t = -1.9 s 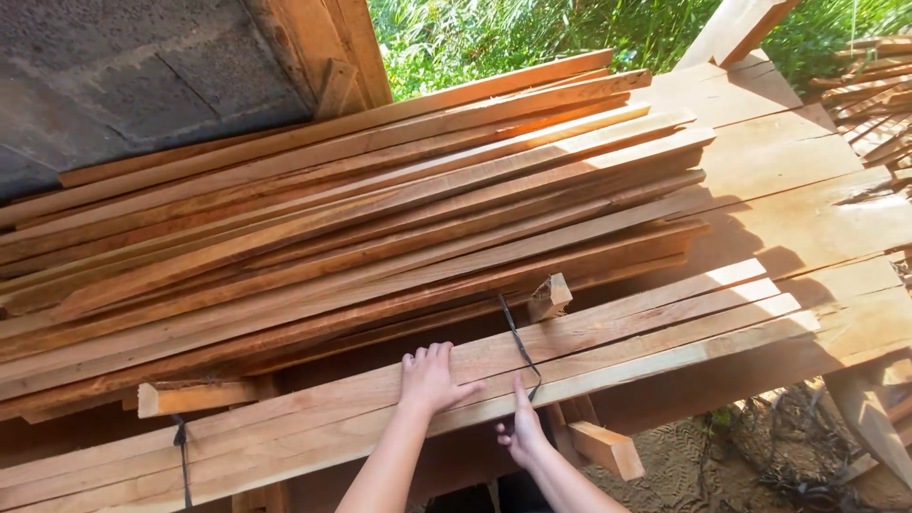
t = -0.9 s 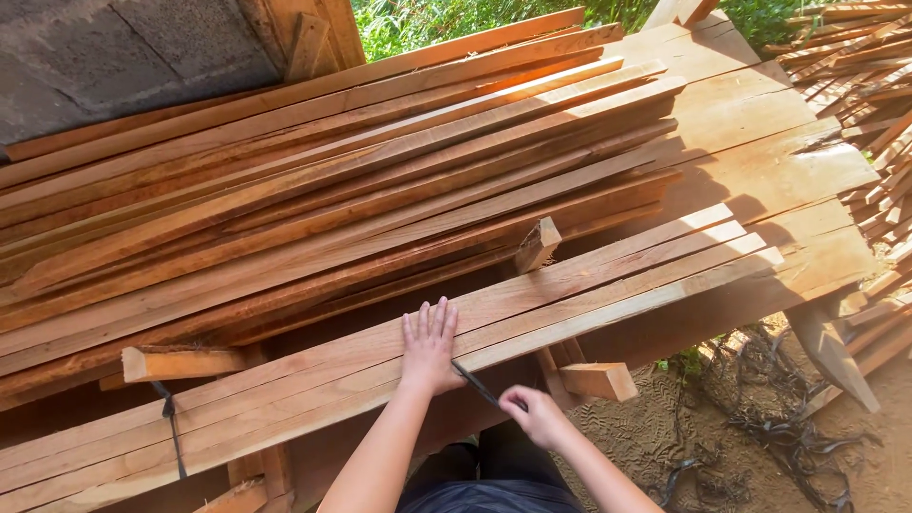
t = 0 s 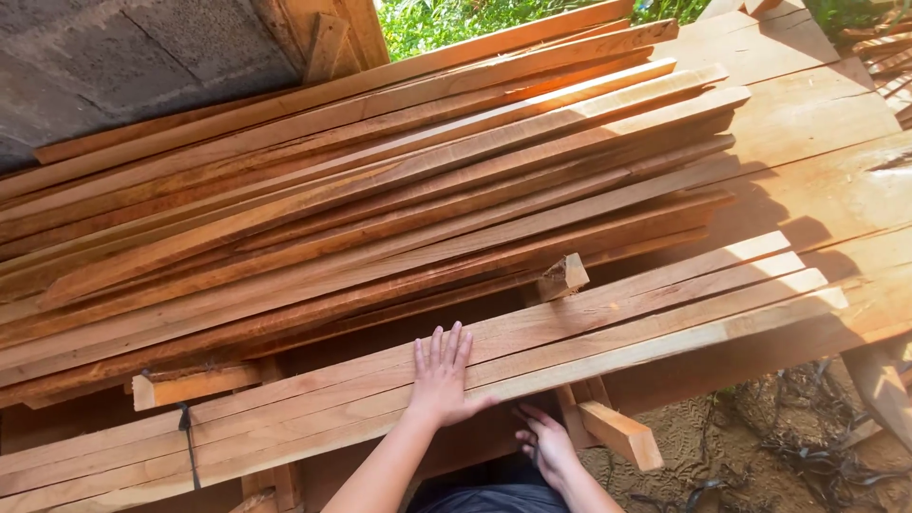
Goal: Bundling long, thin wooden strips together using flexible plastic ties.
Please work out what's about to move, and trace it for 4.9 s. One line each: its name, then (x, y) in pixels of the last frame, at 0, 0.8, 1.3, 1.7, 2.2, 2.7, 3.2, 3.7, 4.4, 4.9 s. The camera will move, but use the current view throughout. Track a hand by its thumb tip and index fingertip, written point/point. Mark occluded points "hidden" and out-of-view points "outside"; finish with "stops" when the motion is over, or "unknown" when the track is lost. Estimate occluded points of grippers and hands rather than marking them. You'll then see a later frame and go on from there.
black plastic tie: (519, 408) (488, 323) (481, 315) (470, 301) (522, 424) (503, 325) (499, 323) (501, 340) (485, 336) (481, 321)
left hand: (496, 399)/(463, 334) (492, 328)/(480, 336) (480, 319)/(476, 328) (466, 296)/(467, 291) (482, 304)/(489, 304) (501, 329)/(506, 327) (498, 314)/(488, 316) (491, 323)/(494, 323) (479, 323)/(484, 322) (484, 325)/(486, 319)
right hand: (530, 419)/(522, 404) (531, 394)/(509, 397) (522, 408)/(511, 417) (523, 426)/(520, 432) (528, 409)/(505, 395) (500, 332)/(495, 341) (498, 327)/(488, 343) (499, 322)/(507, 328) (492, 332)/(485, 319) (489, 330)/(484, 316)

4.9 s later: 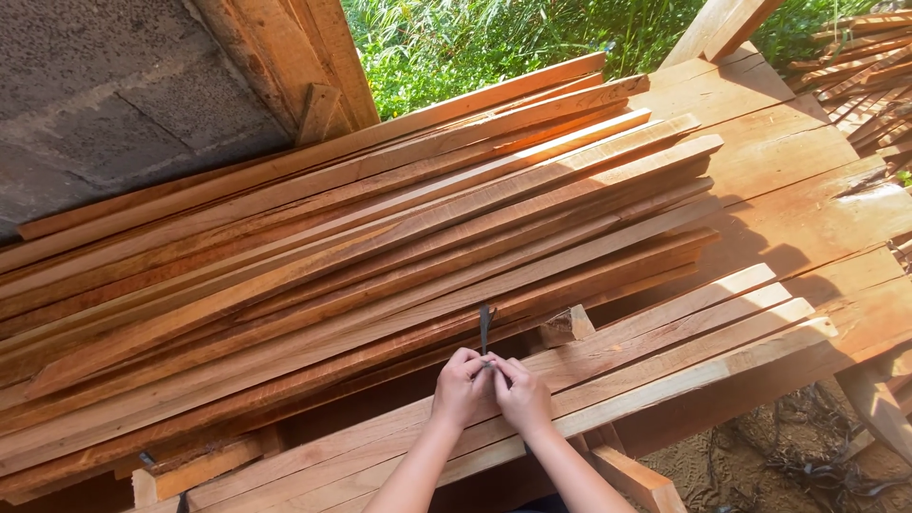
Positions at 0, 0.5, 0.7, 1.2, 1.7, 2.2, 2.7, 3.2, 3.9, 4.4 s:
black plastic tie: (487, 363) (494, 360) (501, 362) (505, 370) (499, 366) (497, 376) (499, 384) (498, 379) (500, 380) (504, 384)
left hand: (491, 368)/(492, 361) (490, 353)/(491, 357) (490, 355)/(497, 359) (493, 373)/(495, 369) (488, 353)/(492, 360) (475, 340)/(480, 341) (497, 369)/(495, 370) (487, 351)/(492, 362) (482, 345)/(489, 356) (496, 366)/(493, 372)
right hand: (496, 372)/(490, 358) (497, 365)/(496, 378) (505, 360)/(503, 366) (513, 373)/(504, 369) (499, 373)/(495, 362) (508, 402)/(504, 391) (508, 409)/(507, 398) (498, 386)/(497, 376) (503, 401)/(502, 397) (510, 407)/(506, 394)

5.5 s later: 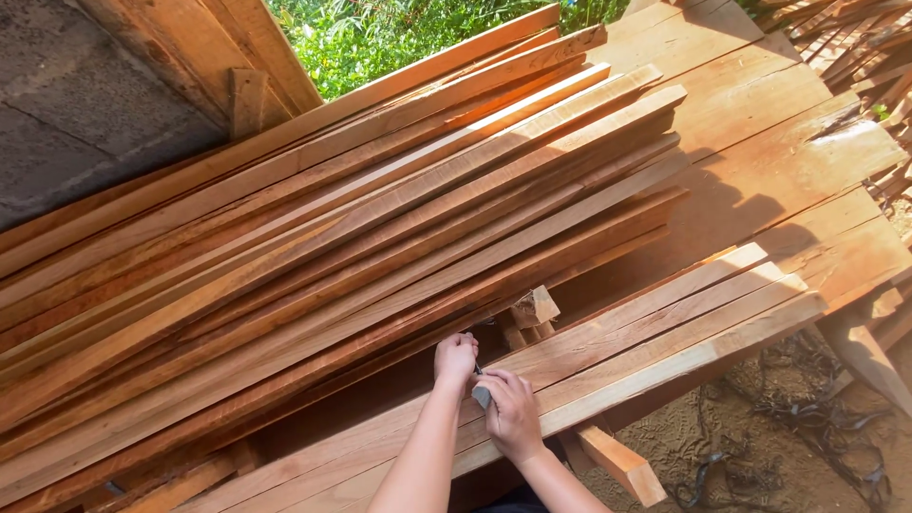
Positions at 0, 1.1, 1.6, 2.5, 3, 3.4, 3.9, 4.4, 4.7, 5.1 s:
black plastic tie: (477, 375) (486, 378) (483, 377) (486, 388) (492, 383) (487, 377) (482, 372) (482, 379) (480, 374) (470, 353)
left hand: (465, 339)/(478, 347) (482, 365)/(481, 366) (473, 340)/(484, 349) (467, 341)/(477, 349) (489, 375)/(487, 370) (481, 361)/(482, 364) (466, 342)/(478, 351) (458, 341)/(472, 349) (458, 340)/(473, 348) (454, 347)/(461, 355)
right hand: (486, 398)/(474, 383) (484, 411)/(482, 401) (490, 407)/(482, 404) (492, 421)/(486, 411) (492, 414)/(490, 406) (488, 413)/(486, 406) (484, 399)/(484, 396) (491, 422)/(486, 412) (487, 401)/(483, 392) (472, 353)/(481, 351)

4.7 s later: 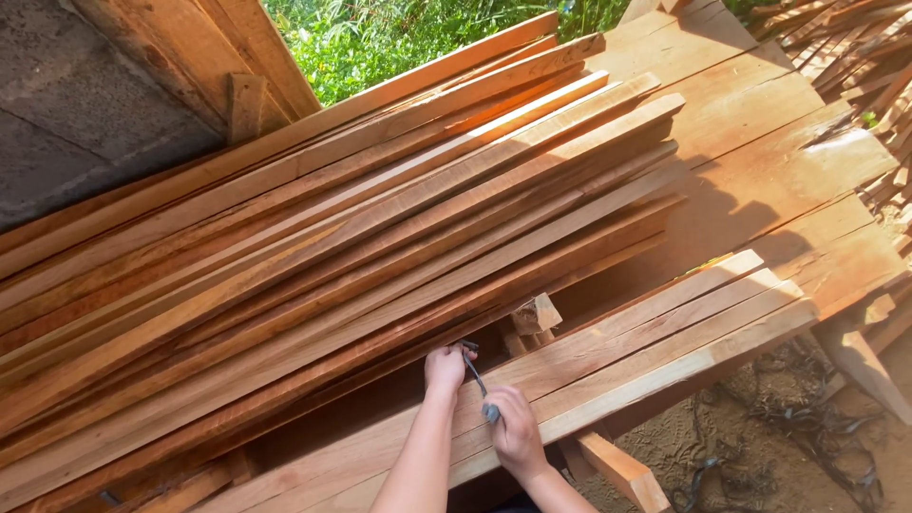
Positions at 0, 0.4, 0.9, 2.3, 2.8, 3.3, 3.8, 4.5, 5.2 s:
black plastic tie: (477, 379) (467, 358) (480, 368) (480, 377) (482, 376) (476, 371) (483, 388) (487, 382) (479, 399)
left hand: (455, 344)/(470, 352) (452, 351)/(458, 359) (462, 377)/(485, 354) (470, 373)/(472, 374) (472, 371)/(476, 372) (468, 360)/(469, 368) (464, 345)/(462, 359) (483, 374)/(483, 372) (460, 387)/(456, 374)
right hand: (485, 407)/(481, 398) (470, 358)/(479, 356) (472, 368)/(473, 382) (483, 375)/(485, 380) (471, 386)/(488, 387) (476, 371)/(485, 366) (485, 406)/(489, 407) (476, 350)/(479, 369) (459, 341)/(464, 324)

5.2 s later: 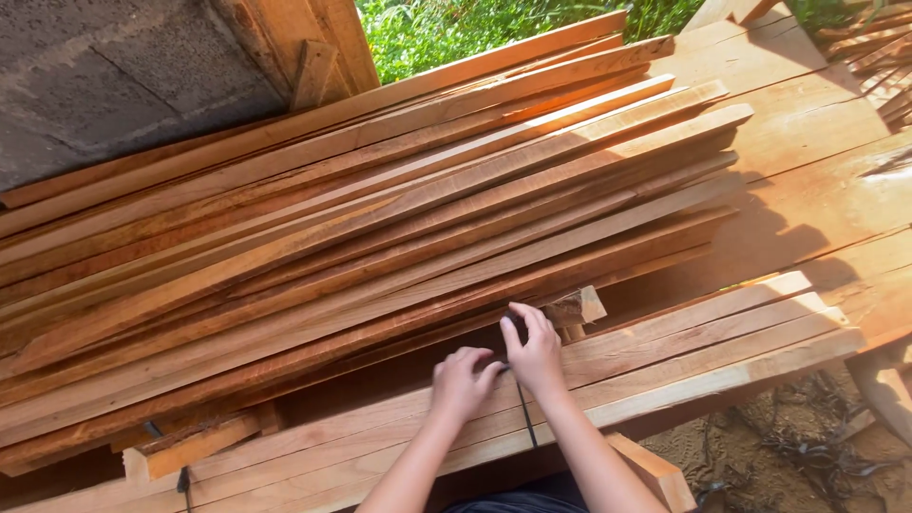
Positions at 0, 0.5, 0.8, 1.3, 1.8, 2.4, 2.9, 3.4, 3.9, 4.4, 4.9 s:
bundle of wooden strips: (416, 440) (416, 440) (416, 440) (416, 440) (411, 434) (411, 453) (408, 461) (372, 489) outside outside (331, 505)
black plastic tie: (516, 379) (518, 359) (518, 359) (518, 359) (518, 354) (550, 410) (547, 412) (524, 427) hidden hidden hidden
left hand: (497, 366)/(492, 355) (438, 468)/(418, 398) (442, 465)/(426, 398) (452, 462)/(419, 406) (369, 471)/(383, 463) (390, 493)/(390, 466) (354, 485)/(364, 467) outside/(360, 487) outside/(96, 507) outside outside
right hand: (504, 321)/(508, 307) (482, 461)/(495, 380) (507, 447)/(488, 379) (441, 414)/(448, 371) (365, 417)/(410, 401) (417, 481)/(417, 432) (385, 485)/(410, 441) (350, 487)/(378, 450) outside/(207, 498) outside/(196, 499) (248, 512)/(282, 482)

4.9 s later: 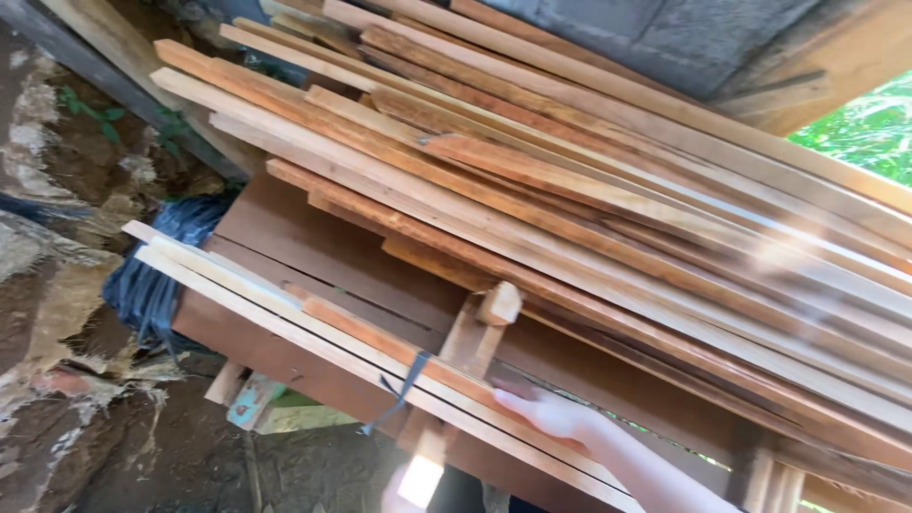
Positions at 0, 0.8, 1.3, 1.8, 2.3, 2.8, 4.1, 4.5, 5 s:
bundle of wooden strips: (556, 450) (581, 460) (566, 471) (583, 446) (614, 440) (628, 440) (603, 435) (603, 435) (555, 437)
black plastic tie: hidden outside outside outside (787, 484) outside (762, 510) (762, 510) hidden
left hand: (428, 459)/(428, 458) (603, 455)/(601, 445) (532, 477)/(540, 462) (548, 436)/(559, 430) (660, 508)/outside (796, 478)/(757, 467) (630, 450)/(631, 441) (373, 433)/(373, 422) (352, 379)/(367, 371)
right hand: (496, 396)/(494, 387) (634, 449)/(615, 454) (619, 446)/(602, 453) (631, 435)/(656, 430) (751, 484)/(733, 485) outside/(741, 509) outside (486, 406)/(487, 372) (366, 335)/(409, 333)

